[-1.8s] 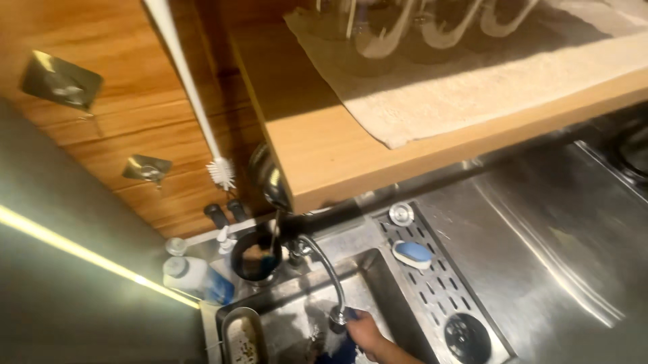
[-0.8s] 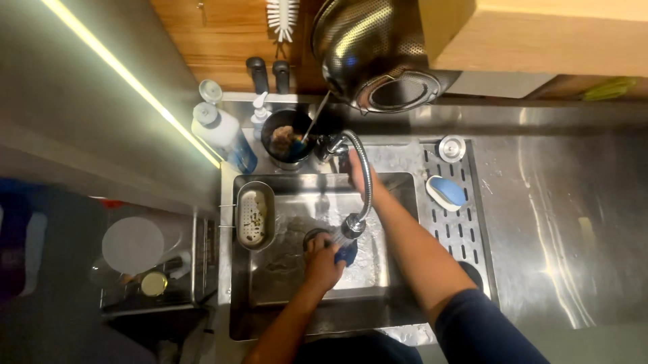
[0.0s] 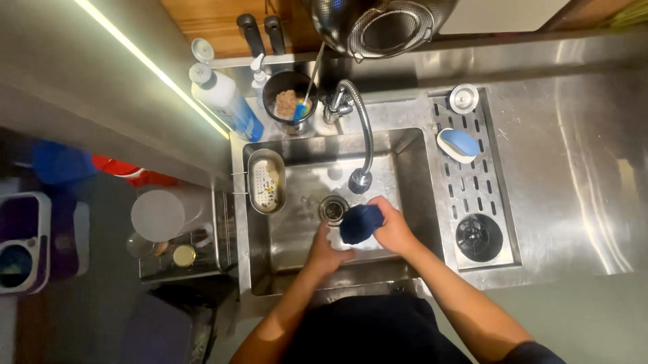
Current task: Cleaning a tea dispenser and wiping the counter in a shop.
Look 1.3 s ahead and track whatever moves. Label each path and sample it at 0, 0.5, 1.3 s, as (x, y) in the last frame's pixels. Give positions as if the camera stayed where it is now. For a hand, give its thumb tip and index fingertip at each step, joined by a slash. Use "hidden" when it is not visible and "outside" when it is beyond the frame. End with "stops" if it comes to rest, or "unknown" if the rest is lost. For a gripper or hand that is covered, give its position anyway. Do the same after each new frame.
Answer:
dark blue cloth: (360, 223) (367, 229) (360, 247)
left hand: (353, 249)/(334, 216) (372, 239)/(361, 217) (371, 246)/(372, 244)
right hand: (369, 222)/(365, 208) (359, 246)/(368, 214) (370, 237)/(353, 221)

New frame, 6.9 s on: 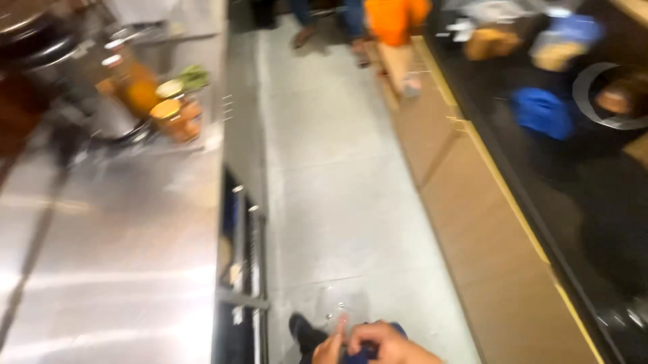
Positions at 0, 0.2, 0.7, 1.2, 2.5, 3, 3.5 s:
dark blue cloth: (362, 352) (346, 325) (283, 224) (198, 203) (139, 253) (56, 261) (117, 284)
left hand: outside/(349, 343) (339, 339)/(335, 311) (281, 235)/(288, 224) (185, 214)/(183, 204) (125, 313)/(115, 313) (45, 329)/(26, 331) (117, 303)/(97, 310)
right hand: (360, 360)/(358, 353) (339, 317)/(341, 316) (294, 181)/(279, 201) (201, 169)/(201, 186) (129, 205)/(143, 211) (105, 213)/(89, 214) (133, 260)/(122, 254)

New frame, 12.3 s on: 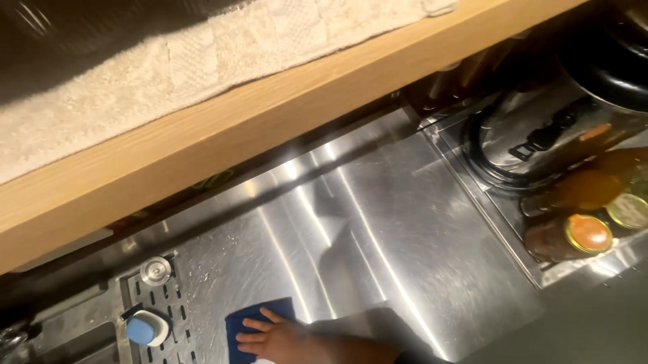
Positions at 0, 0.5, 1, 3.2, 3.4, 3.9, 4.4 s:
dark blue cloth: (259, 326) (424, 292) (424, 294) (424, 281) stops
jar with orange lid: (571, 238) (571, 238) (571, 238) (473, 244) (415, 222) (369, 164) (358, 160)
jar with pale gold lid: (622, 213) (622, 213) (622, 213) (549, 257) (480, 217) (398, 147) (389, 144)
right hand: (264, 351)/(245, 342) (425, 322)/(423, 292) (640, 263)/outside (535, 267)/(555, 229) (480, 234)/(497, 196) (399, 158)/(418, 127) (522, 249)/(514, 237)

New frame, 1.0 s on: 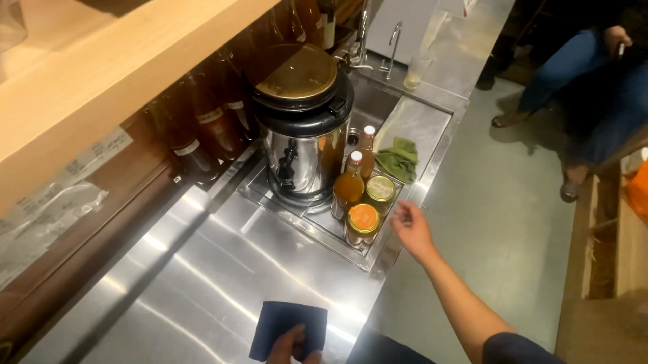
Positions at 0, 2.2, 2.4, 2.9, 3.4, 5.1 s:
dark blue cloth: (289, 330) (283, 318) stops
jar with orange lid: (361, 224) (287, 268) (236, 276) (178, 245) (172, 244) (172, 244)
jar with pale gold lid: (379, 194) (348, 243) (289, 240) (205, 214) (199, 215) (199, 215)
swing-top bottle of orange drink: (348, 187) (348, 187) (348, 187) (348, 187) (348, 187) (217, 315)
swing-top bottle of brownish drink: (366, 155) (366, 155) (366, 155) (366, 155) (366, 155) (301, 252)
left hand: (325, 338)/(313, 309) (305, 267)/(266, 257) (255, 267)/(213, 269) (195, 238)/(148, 238) (258, 246)/(227, 255) (186, 301)/(192, 302)
right hand: (391, 218)/(399, 202) (336, 260)/(336, 223) (283, 259)/(284, 221) (197, 228)/(204, 194) (325, 250)/(317, 243) (290, 264)/(289, 266)

